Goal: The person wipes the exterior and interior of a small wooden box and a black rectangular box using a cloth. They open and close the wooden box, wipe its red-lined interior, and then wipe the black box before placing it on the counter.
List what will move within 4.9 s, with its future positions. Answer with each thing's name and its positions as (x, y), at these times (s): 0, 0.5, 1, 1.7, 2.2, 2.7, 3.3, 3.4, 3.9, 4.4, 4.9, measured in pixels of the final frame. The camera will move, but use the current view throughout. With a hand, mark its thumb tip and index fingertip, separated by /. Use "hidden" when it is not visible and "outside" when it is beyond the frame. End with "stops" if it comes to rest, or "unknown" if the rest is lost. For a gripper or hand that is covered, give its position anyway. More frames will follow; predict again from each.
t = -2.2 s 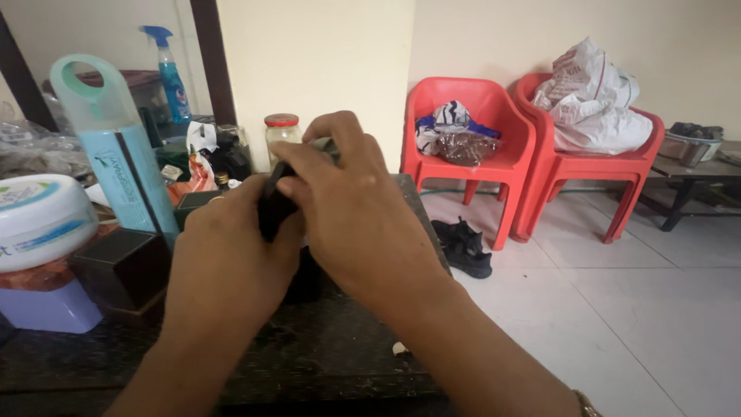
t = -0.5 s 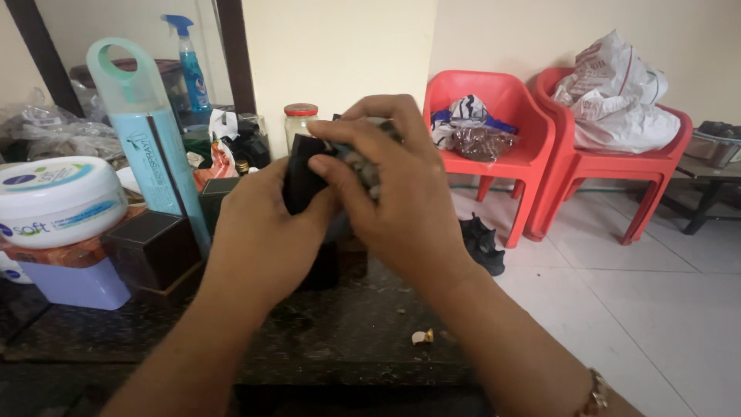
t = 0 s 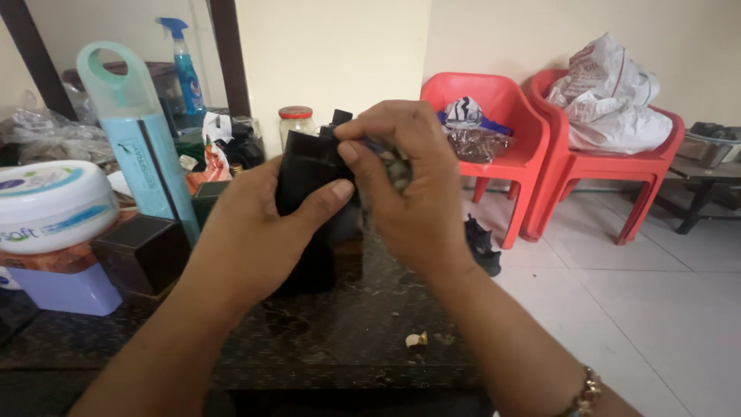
black spray perfume bottle: (315, 188) (314, 189) (316, 189) (312, 192) (317, 185) (297, 193) (302, 196) (301, 195) (291, 193) (296, 196) (305, 188)
crumpled grey patterned cloth: (391, 171) (389, 165) (393, 169) (388, 172) (391, 164) (381, 214) (389, 214) (392, 215) (376, 225) (371, 225) (370, 217)
left hand: (345, 186)/(337, 190) (346, 188)/(334, 183) (344, 189)/(331, 182) (330, 202)/(325, 190) (317, 170)/(317, 152) (268, 148)/(293, 160) (289, 149)/(303, 156) (287, 147)/(302, 159) (312, 163)/(300, 167) (300, 158)/(301, 175) (305, 152)/(305, 169)
right hand: (343, 149)/(351, 132) (340, 149)/(355, 139) (348, 147)/(358, 145) (349, 156)/(354, 160) (344, 136)/(354, 141) (342, 133)/(329, 155) (343, 149)/(335, 167) (347, 145)/(339, 166) (351, 158)/(344, 167) (351, 156)/(348, 170) (364, 153)/(354, 153)

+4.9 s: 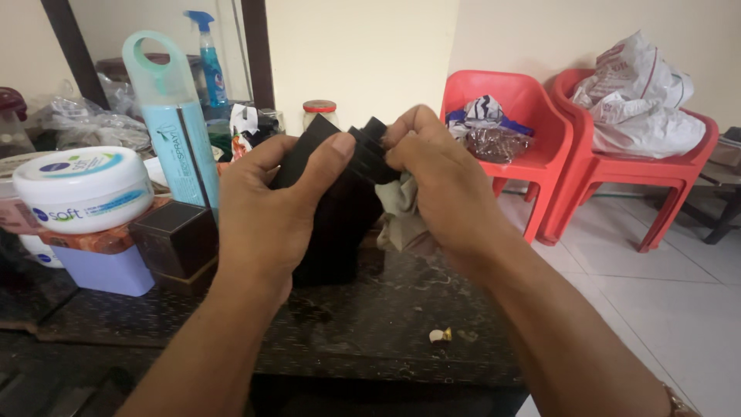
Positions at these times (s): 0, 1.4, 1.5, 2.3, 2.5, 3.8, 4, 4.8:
black spray perfume bottle: (338, 180) (353, 187) (359, 177) (388, 122) (296, 120) (213, 252) (220, 253) (218, 265)
crumpled grey patterned cloth: (401, 211) (380, 230) (385, 217) (343, 252) (333, 261) (265, 337) (266, 336) (349, 209)
left hand: (340, 144)/(338, 161) (317, 141)/(349, 150) (338, 143)/(352, 157) (372, 184)/(320, 95) (312, 153)/(261, 80) (252, 254)/(235, 217) (250, 261)/(231, 224) (269, 249)/(207, 177)
right hand: (397, 147)/(386, 147) (406, 145)/(363, 134) (404, 138)/(362, 142) (363, 180)/(329, 190) (329, 182)/(309, 218) (234, 334)/(246, 268) (236, 334)/(242, 273) (322, 188)/(331, 175)

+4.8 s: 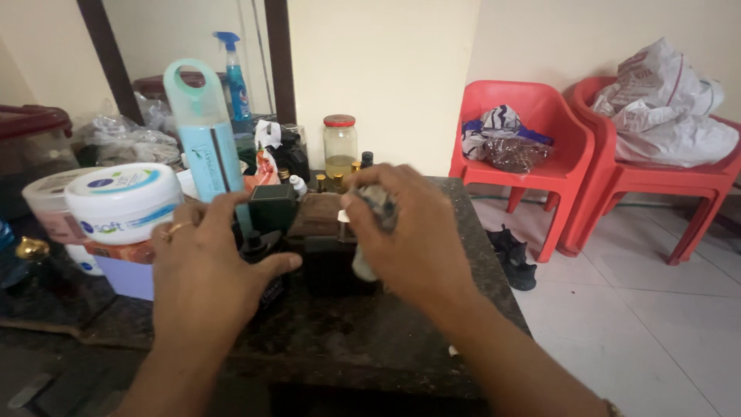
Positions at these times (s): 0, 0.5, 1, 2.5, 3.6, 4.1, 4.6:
crumpled grey patterned cloth: (374, 220) (389, 241) (381, 253) (373, 250) (358, 215) (373, 213) (372, 201)
shiny metallic perfume cap: (346, 224) (346, 224) (350, 223) (303, 190) (327, 192) (343, 200) (348, 206)
left hand: (296, 258)/(241, 190) (363, 247)/(333, 191) (362, 248)/(335, 225) (304, 184)/(298, 177) (312, 185)/(326, 188) (331, 184)/(328, 197) (360, 201)/(363, 194)
right hand: (349, 201)/(357, 188) (369, 225)/(379, 181) (365, 227)/(360, 205) (338, 278)/(360, 199) (340, 202)/(357, 180) (349, 209)/(352, 189) (353, 162)/(342, 163)

